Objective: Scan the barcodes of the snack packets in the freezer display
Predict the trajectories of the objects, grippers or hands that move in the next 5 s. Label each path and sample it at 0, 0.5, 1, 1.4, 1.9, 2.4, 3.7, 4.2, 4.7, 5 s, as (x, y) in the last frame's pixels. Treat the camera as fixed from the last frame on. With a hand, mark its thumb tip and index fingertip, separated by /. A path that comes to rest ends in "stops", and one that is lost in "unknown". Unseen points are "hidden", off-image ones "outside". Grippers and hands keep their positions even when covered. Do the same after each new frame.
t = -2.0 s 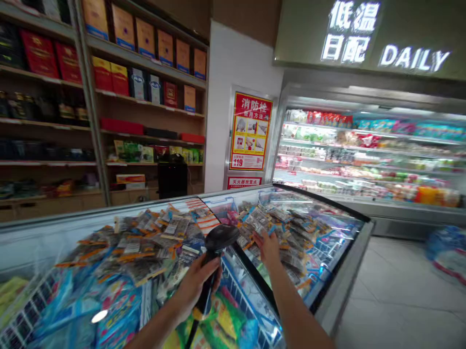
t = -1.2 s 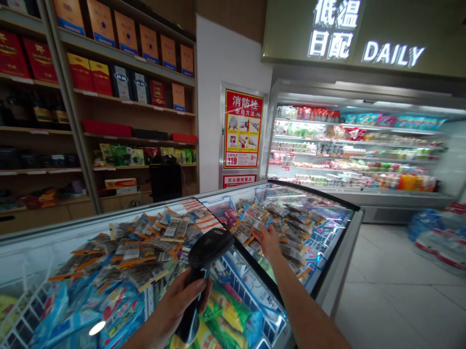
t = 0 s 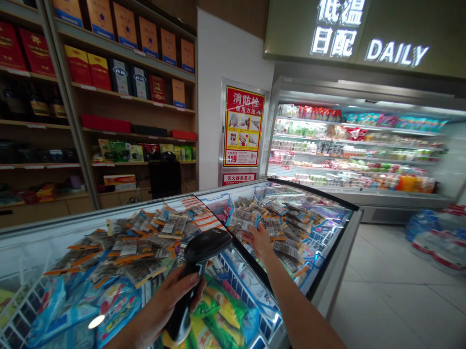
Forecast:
black barcode scanner: (194, 269) (194, 270) (193, 271) (199, 280) (200, 281) (198, 281) (184, 272) (185, 280) (193, 282) (193, 281)
blue-edged snack packet: (242, 222) (242, 222) (244, 224) (248, 223) (245, 227) (247, 231) (213, 261) (229, 246) (246, 230) (245, 229)
left hand: (200, 273)/(203, 283) (199, 272)/(201, 286) (199, 272)/(200, 285) (208, 284)/(205, 295) (207, 285)/(204, 295) (206, 285)/(202, 296) (196, 266)/(195, 280) (198, 275)/(193, 287) (203, 281)/(198, 293) (204, 284)/(198, 296)
right hand: (247, 224)/(251, 225) (247, 225)/(248, 224) (254, 221)/(255, 222) (256, 218)/(256, 222) (253, 220)/(252, 225) (254, 220)/(253, 226) (219, 260)/(216, 250) unknown

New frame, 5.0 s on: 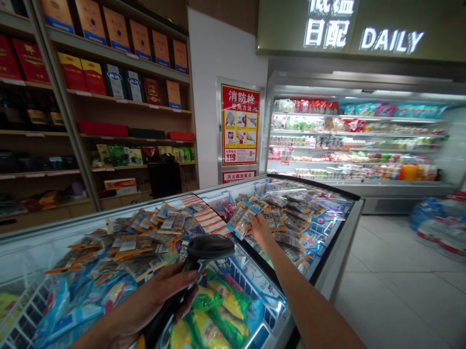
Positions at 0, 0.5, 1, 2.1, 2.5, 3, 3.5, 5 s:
black barcode scanner: (190, 269) (184, 266) (185, 260) (124, 237) (148, 246) (171, 258) (174, 261) (198, 237)
blue-edged snack packet: (242, 219) (251, 213) (286, 214) (319, 252) stops
orange-edged snack packet: hidden hidden hidden hidden (207, 244) (217, 250) (244, 224) hidden
left hand: (200, 272)/(195, 285) (199, 261)/(195, 277) (198, 253)/(197, 269) (136, 223)/(144, 239) (159, 232)/(165, 248) (185, 245)/(186, 267) (190, 247)/(189, 270) (207, 230)/(206, 245)
right hand: (248, 215)/(245, 218) (259, 209)/(257, 216) (287, 203)/(287, 201) (143, 284)/(148, 264) (207, 249)/(205, 242) (220, 259)/(219, 250) (250, 222)/(251, 219) unknown

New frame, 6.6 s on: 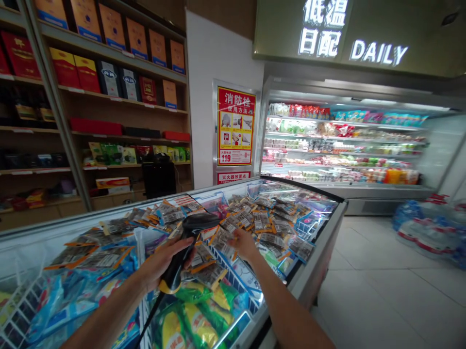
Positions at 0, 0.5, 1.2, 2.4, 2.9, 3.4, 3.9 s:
black barcode scanner: (187, 242) (197, 260) (185, 254) (161, 245) (179, 253) (179, 252) (165, 249)
orange-edged snack packet: (226, 243) (248, 220) (252, 217) hidden hidden hidden hidden
orange-edged snack packet: hidden hidden hidden (213, 246) (243, 223) (246, 214) hidden
left hand: (197, 237)/(194, 254) (207, 257)/(205, 266) (196, 246)/(195, 261) (171, 236)/(173, 250) (187, 245)/(188, 262) (188, 244)/(190, 261) (175, 239)/(174, 257)
right hand: (229, 241)/(233, 239) (253, 220)/(257, 213) (260, 216)/(264, 209) (215, 246)/(219, 243) (247, 223)/(249, 222) (254, 216)/(254, 215) unknown

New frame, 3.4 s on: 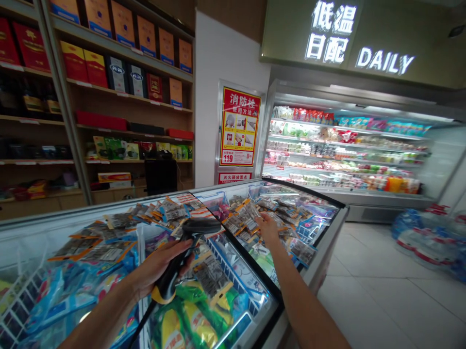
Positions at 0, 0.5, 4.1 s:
black barcode scanner: (184, 249) (171, 245) (154, 242)
left hand: (193, 241)/(195, 258) (180, 236)/(179, 254) (166, 232)/(166, 245)

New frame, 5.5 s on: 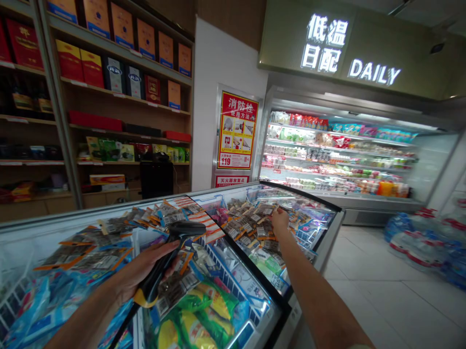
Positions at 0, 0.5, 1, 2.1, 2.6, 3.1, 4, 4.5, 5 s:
black barcode scanner: (170, 252) (160, 246) (159, 246) (183, 258) (188, 256) (164, 245) (158, 242) (167, 253) (168, 249)
blue-edged snack packet: hidden (202, 260) (201, 265) (250, 217) (270, 213) hidden hidden hidden hidden
orange-edged snack packet: hidden hidden hidden hidden hidden hidden (203, 240) (229, 225) (256, 207)
left hand: (181, 240)/(179, 256) (170, 237)/(169, 252) (170, 237)/(170, 253) (195, 248)/(194, 267) (198, 245)/(197, 263) (176, 235)/(176, 251) (170, 233)/(170, 247) (180, 242)/(176, 259) (177, 240)/(177, 257)

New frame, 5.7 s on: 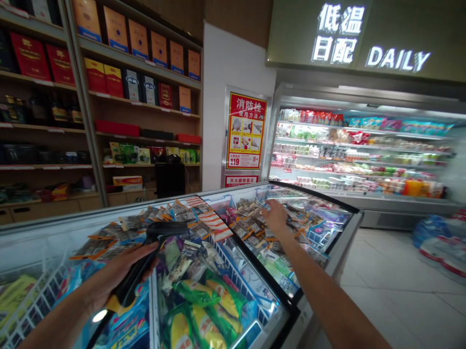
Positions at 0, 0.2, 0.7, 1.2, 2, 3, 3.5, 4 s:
black barcode scanner: (149, 255) (147, 250) (155, 251) (166, 255) (176, 259) hidden hidden (161, 249)
orange-edged snack packet: hidden (208, 220) (212, 225) (225, 224) (244, 222) (287, 208) hidden hidden
left hand: (159, 242)/(157, 259) (159, 239)/(157, 258) (167, 241)/(164, 260) (178, 245)/(174, 262) (187, 247)/(185, 263) unknown
right hand: (262, 210)/(263, 205) (215, 236)/(211, 226) (227, 219)/(222, 218) unknown

